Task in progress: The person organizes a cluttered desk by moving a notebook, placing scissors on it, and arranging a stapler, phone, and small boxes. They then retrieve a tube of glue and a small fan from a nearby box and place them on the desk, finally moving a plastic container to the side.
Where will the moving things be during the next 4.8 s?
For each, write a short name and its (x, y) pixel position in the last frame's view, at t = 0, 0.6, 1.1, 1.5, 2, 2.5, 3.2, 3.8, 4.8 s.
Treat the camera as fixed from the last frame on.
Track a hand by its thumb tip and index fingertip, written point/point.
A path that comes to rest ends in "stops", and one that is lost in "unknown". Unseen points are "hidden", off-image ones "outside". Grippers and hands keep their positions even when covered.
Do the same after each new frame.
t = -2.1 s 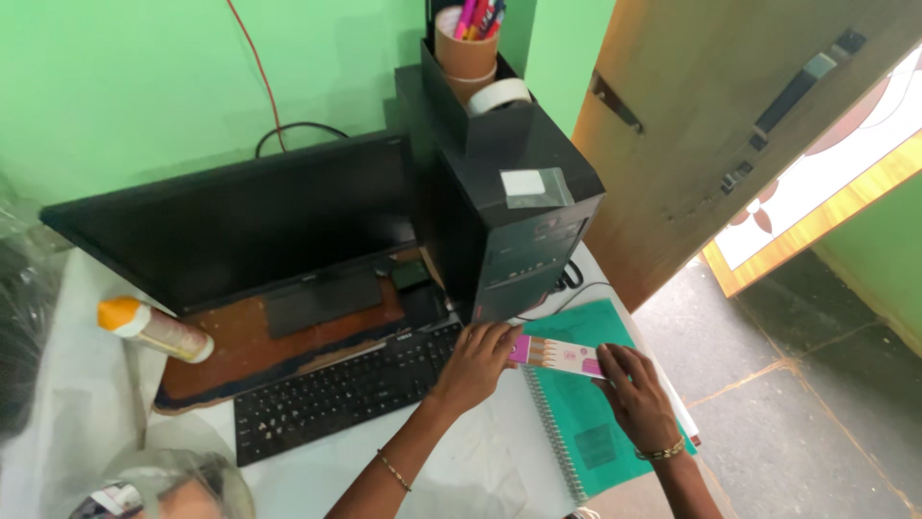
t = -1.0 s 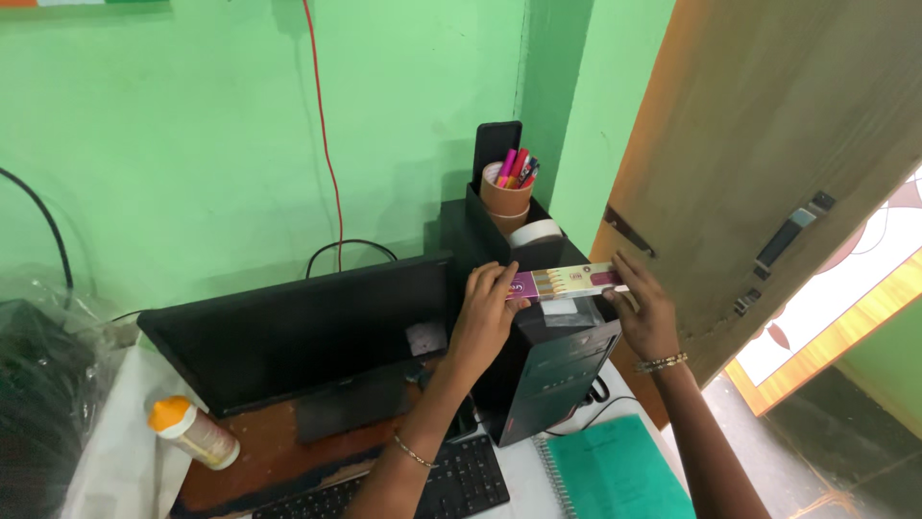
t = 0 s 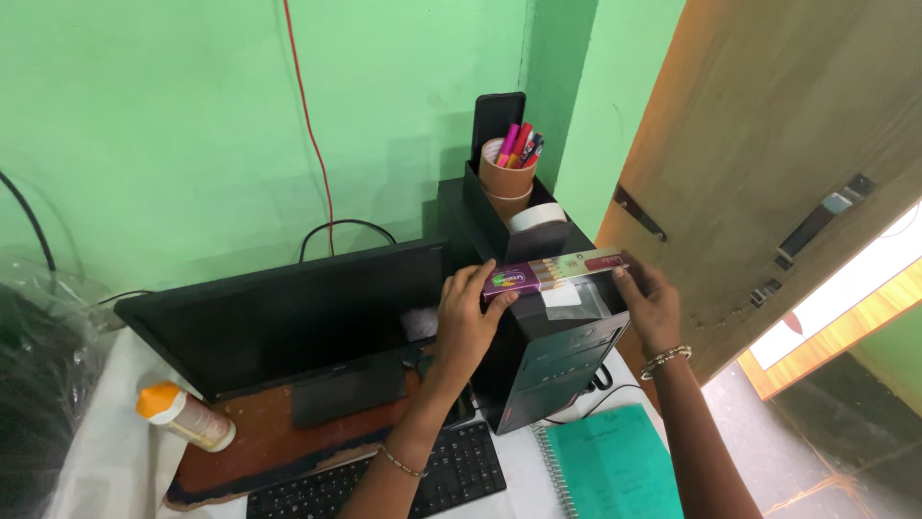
pink and white pencil box: (555, 272) (558, 240) (537, 201) (493, 161) (434, 57) (462, 70) (484, 84) (500, 116) (492, 119)
left hand: (517, 295)/(492, 261) (506, 278)/(477, 239) (509, 272)/(493, 235) (503, 224)/(495, 212) (477, 116)/(454, 112) (494, 128)/(466, 114) (499, 142)/(481, 120) (493, 131)/(477, 119) (471, 272)/(445, 231)
right hand: (618, 272)/(624, 256) (629, 235)/(622, 225) (572, 174)/(574, 167) (554, 160)/(548, 143) (522, 253)/(531, 213) (519, 253)/(528, 211) (520, 251)/(529, 210) (521, 248)/(529, 206) (611, 223)/(613, 187)

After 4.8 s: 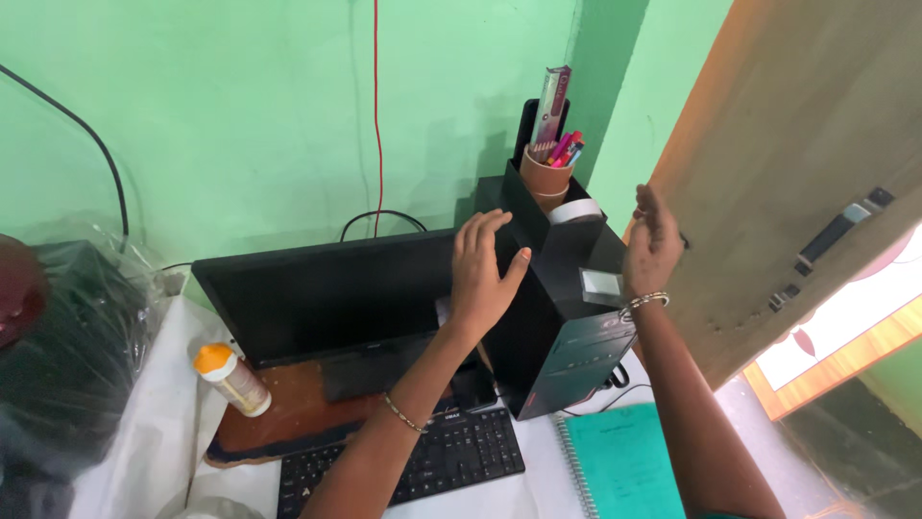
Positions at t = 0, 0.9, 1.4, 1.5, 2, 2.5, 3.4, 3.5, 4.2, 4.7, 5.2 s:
clear plastic jar: (223, 510) (223, 510) (223, 510) (223, 510) (223, 510) (223, 510) (223, 510) outside outside outside outside
left hand: (526, 251)/(505, 214) (510, 340)/(498, 304) (476, 359)/(461, 323) (477, 363)/(462, 324) (481, 378)/(478, 327) (386, 440)/(418, 381) outside/(208, 499) outside/(207, 508) outside outside/(306, 505) outside/(321, 515)
right hand: (644, 219)/(648, 187) (573, 307)/(583, 273) (568, 311)/(581, 280) (553, 319)/(582, 277) (498, 408)/(490, 347) (453, 413)/(455, 378) outside/(287, 483) outside/(290, 481) outside/(379, 504) outside outside

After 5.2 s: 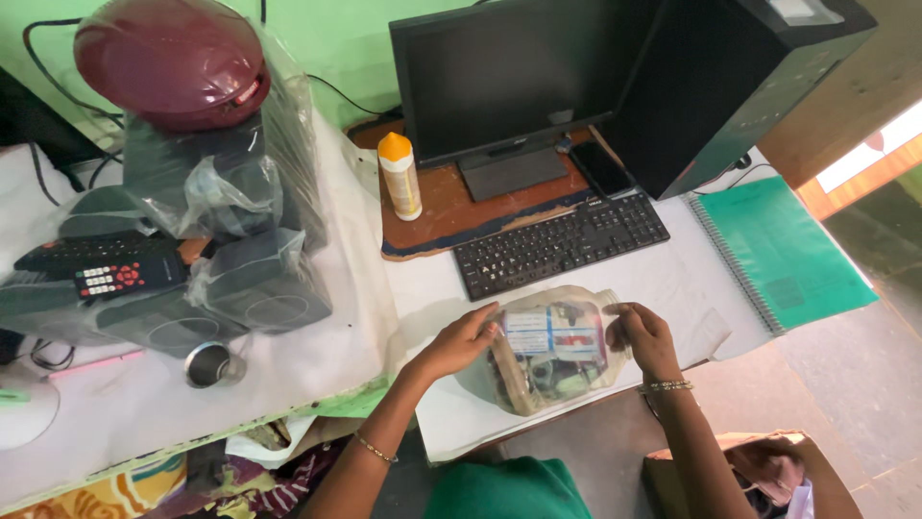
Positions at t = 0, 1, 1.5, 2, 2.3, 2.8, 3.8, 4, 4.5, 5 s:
clear plastic jar: (556, 347) (557, 321) (562, 327) (574, 325) (577, 327) (589, 302) (581, 314) (580, 316) (591, 319) (616, 327)
left hand: (496, 328)/(496, 304) (455, 299)/(487, 292) (468, 303)/(494, 301) (495, 301)/(517, 300) (499, 305)/(526, 305) (493, 315)/(489, 283) (533, 328)/(517, 271) (530, 325)/(514, 263) (562, 337)/(532, 259) (605, 347)/(567, 260)
right hand: (627, 309)/(607, 314) (640, 308)/(620, 311) (633, 312)/(620, 314) (652, 311)/(637, 307) (654, 311)/(641, 308) (674, 296)/(655, 292) (660, 305)/(640, 292) (642, 308)/(626, 297) (646, 303)/(622, 291) (670, 306)/(627, 296)

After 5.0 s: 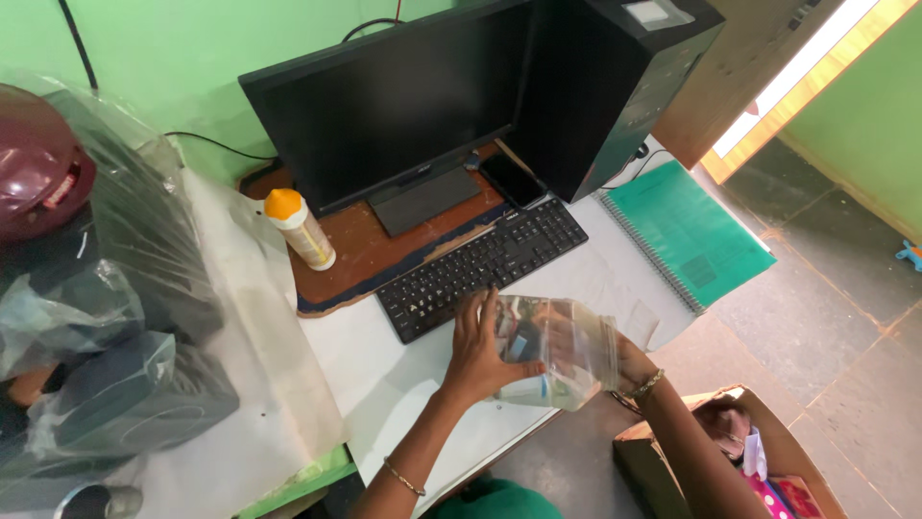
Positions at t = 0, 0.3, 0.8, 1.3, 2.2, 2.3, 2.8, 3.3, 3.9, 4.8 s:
clear plastic jar: (552, 352) (559, 358) (561, 360) (565, 364) (524, 345) (522, 344) (522, 341) (525, 343) (522, 346) (539, 343)
white glue tube: hidden hidden hidden hidden hidden hidden (626, 313) (565, 310) (536, 318) (491, 282)
left hand: (544, 375)/(492, 289) (553, 379)/(496, 292) (553, 386)/(496, 296) (558, 387)/(507, 303) (465, 325)/(462, 293) (463, 324)/(460, 294) (461, 330)/(466, 298) (460, 347)/(488, 308) (528, 351)/(506, 314) (475, 303)/(476, 303)
right hand: (601, 318)/(560, 312) (584, 332)/(557, 315) (575, 339)/(545, 334) (568, 337)/(551, 332) (581, 348)/(578, 339) (590, 340)/(588, 334) (695, 302)/(694, 293) (635, 286)/(632, 275) (597, 287)/(594, 278) (581, 339)/(566, 338)

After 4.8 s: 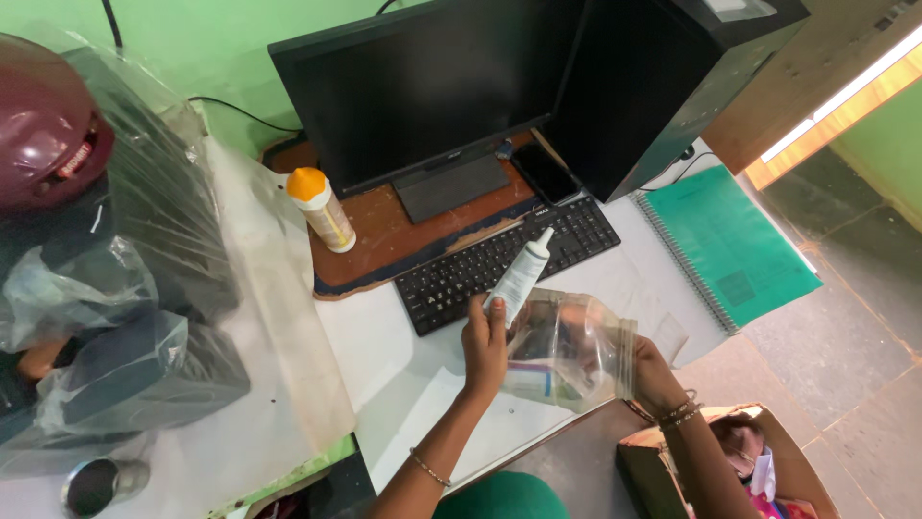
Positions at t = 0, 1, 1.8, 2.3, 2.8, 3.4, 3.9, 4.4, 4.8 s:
clear plastic jar: (562, 350) (566, 355) (558, 351) (547, 346) (550, 348) (556, 340) (545, 347) (547, 360) (542, 329)
white glue tube: (517, 281) (529, 286) (505, 281) (492, 274) (496, 280) (496, 288) (454, 289) (454, 296) (432, 288)
small teal stapler: hidden hidden hidden hidden (626, 343) (644, 353) (633, 346) (643, 356) (640, 330)
left hand: (499, 303)/(499, 302) (506, 304)/(501, 300) (481, 302)/(490, 302) (471, 293)/(478, 295) (473, 298)/(479, 297) (475, 313)/(480, 310) (437, 318)/(452, 315) (447, 323)/(464, 313) (429, 324)/(448, 308)
right hand: (604, 348)/(588, 345) (537, 356)/(527, 328) (526, 365)/(525, 323) (554, 347)/(539, 320) (632, 353)/(633, 333) (620, 333)/(613, 327) (608, 359)/(612, 348) (616, 358)/(619, 350) (618, 337)/(619, 328)

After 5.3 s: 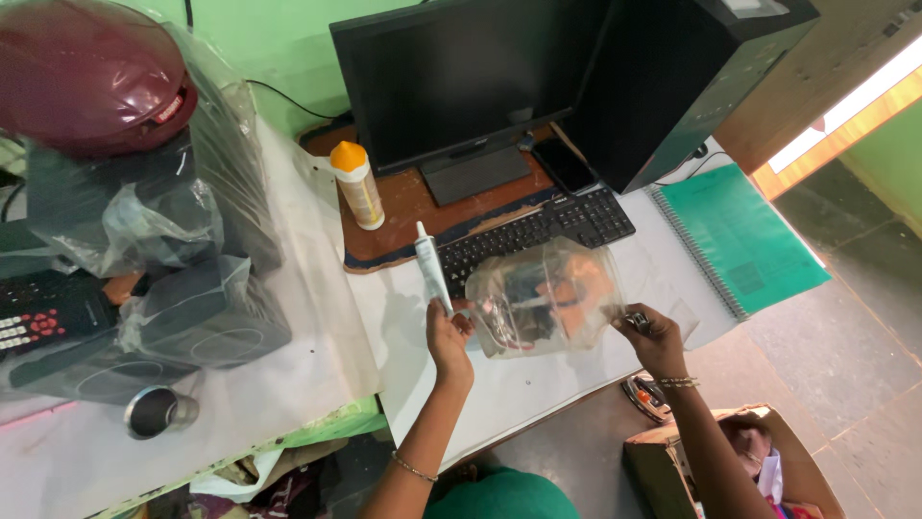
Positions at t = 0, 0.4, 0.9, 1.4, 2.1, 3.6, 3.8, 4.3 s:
clear plastic jar: (542, 298) (542, 302) (545, 309) (540, 314) (468, 340) (381, 361) stops
white glue tube: (432, 271) (445, 256) (466, 255) (447, 255) (348, 291) (443, 307) (466, 296) (512, 250)
small teal stapler: (635, 321) (634, 328) (640, 341) (636, 340) (515, 331) (535, 326) (554, 325) (580, 326)
left hand: (433, 303)/(452, 302) (440, 288)/(461, 280) (454, 281)/(481, 279) (442, 288)/(456, 285) (343, 330)/(361, 322) (395, 310)/(407, 316) (428, 304)/(436, 295) (525, 284)/(518, 239)
right hand: (615, 321)/(618, 314) (614, 330)/(619, 325) (618, 316)/(611, 311) (608, 320)/(604, 321) (502, 334)/(494, 316) (500, 295)/(493, 290) (527, 290)/(521, 290) (571, 278)/(559, 284)

